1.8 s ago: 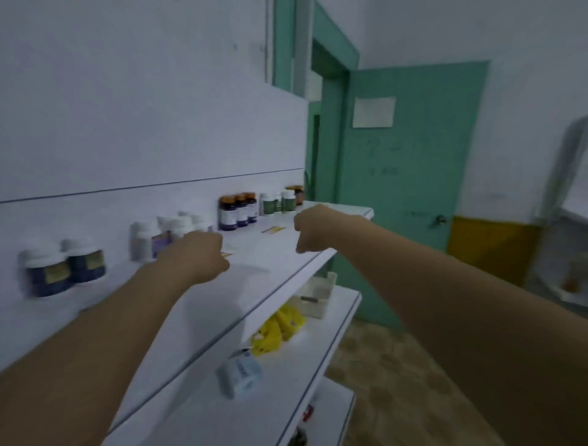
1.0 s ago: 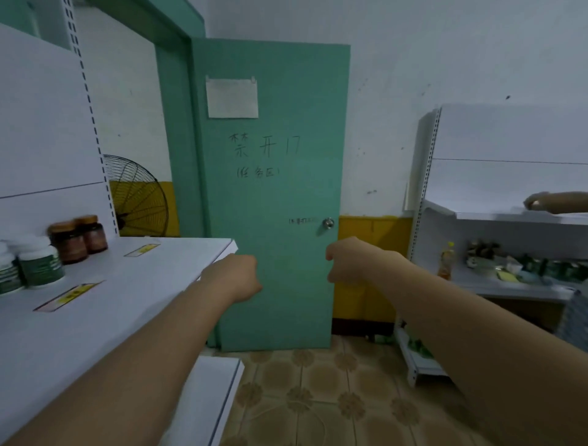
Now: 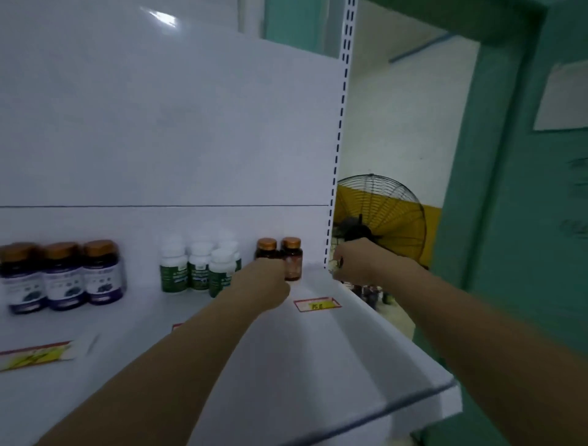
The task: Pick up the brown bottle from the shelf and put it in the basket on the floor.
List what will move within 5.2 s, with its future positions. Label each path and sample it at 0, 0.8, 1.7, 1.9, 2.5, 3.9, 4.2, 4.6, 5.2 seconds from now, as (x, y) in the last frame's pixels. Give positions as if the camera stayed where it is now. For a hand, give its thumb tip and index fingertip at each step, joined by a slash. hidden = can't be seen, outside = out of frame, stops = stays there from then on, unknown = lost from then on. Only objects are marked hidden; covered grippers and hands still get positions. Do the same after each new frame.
brown bottle with orange cap: (266, 253) (262, 265) (261, 230) (263, 234) (266, 247) (269, 250) (272, 254) (271, 251) (268, 250)
left hand: (284, 281)/(281, 280) (289, 288)/(267, 285) (286, 256)/(263, 246) (284, 257)/(263, 244) (284, 278)/(279, 267) (295, 282)/(285, 269) (293, 281)/(279, 265) (289, 275)/(273, 260) (291, 272)/(268, 256)
right hand: (335, 268)/(335, 259) (259, 239)/(259, 232) (261, 205)/(263, 203) (260, 207)/(263, 208) (264, 219)/(266, 232) (282, 220)/(272, 227) (274, 224)/(273, 226) (274, 222)/(269, 216) (273, 225)/(271, 218)

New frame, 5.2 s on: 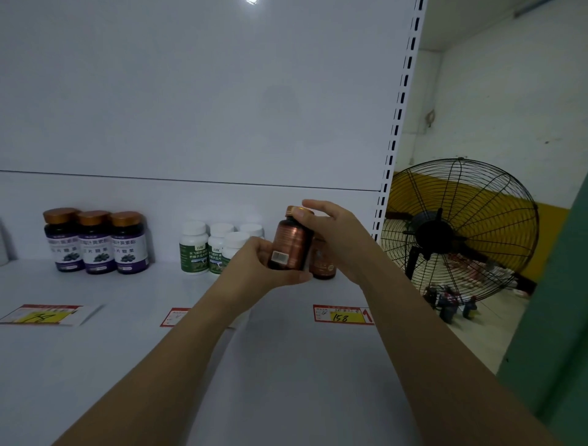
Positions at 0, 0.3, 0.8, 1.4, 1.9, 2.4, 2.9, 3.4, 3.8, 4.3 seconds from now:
brown bottle with orange cap: (292, 240) (288, 240) (290, 239) (292, 237) (263, 222) (281, 214) (286, 266) (295, 265) (291, 235) (292, 254)
left hand: (309, 272)/(286, 247) (306, 272)/(289, 245) (306, 273)/(285, 246) (303, 267)/(294, 249) (270, 252)/(257, 214) (295, 242)/(282, 226) (292, 246)/(291, 285) (296, 299)/(293, 277) (307, 280)/(288, 254) (302, 300)/(291, 276)
right hand: (292, 210)/(298, 202) (292, 205)/(291, 202) (294, 209)/(297, 200) (300, 208)/(293, 218) (257, 237)/(266, 196) (282, 196)/(286, 182) (284, 232)/(283, 253) (293, 235)/(287, 217) (285, 206)/(284, 199) (286, 228)/(295, 229)

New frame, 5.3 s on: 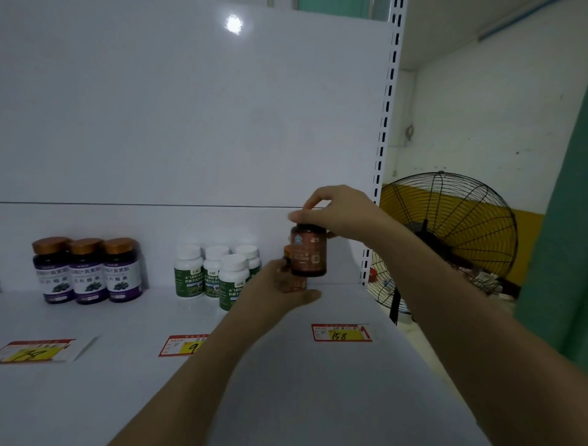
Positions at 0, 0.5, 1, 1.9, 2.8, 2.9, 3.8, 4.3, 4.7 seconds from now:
brown bottle with orange cap: (309, 246) (297, 262) (297, 268) (315, 269) (312, 265) (306, 263) (314, 273) (283, 248) (273, 247)
left hand: (324, 294)/(302, 265) (314, 296)/(302, 276) (316, 302)/(291, 272) (326, 310)/(323, 287) (326, 297)/(309, 278) (324, 297)/(311, 281) (314, 309)/(316, 289) (288, 276)/(275, 236) (275, 265)/(264, 225)
right hand: (288, 211)/(302, 211) (304, 232)/(293, 236) (294, 235)/(294, 234) (315, 234)/(305, 231) (312, 235)/(303, 230) (311, 236)/(300, 228) (310, 234)/(299, 243) (283, 244)/(283, 211) (273, 258)/(271, 220)

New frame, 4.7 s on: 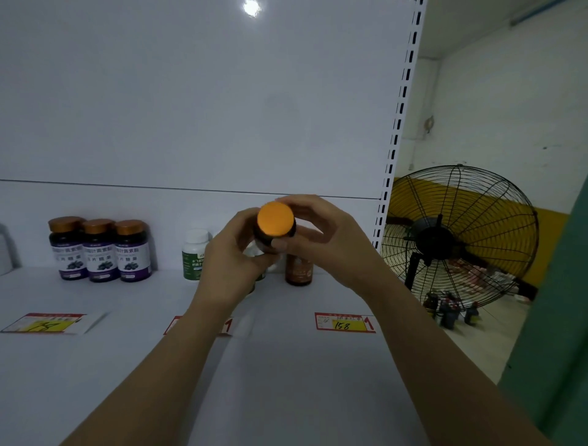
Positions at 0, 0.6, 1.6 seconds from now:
brown bottle with orange cap: (274, 230) (303, 270) (320, 254)
left hand: (280, 252)/(270, 210) (303, 253)/(312, 291) (323, 287)/(323, 264)
right hand: (277, 243)/(277, 205) (303, 236)/(301, 251) (317, 226)/(320, 211)

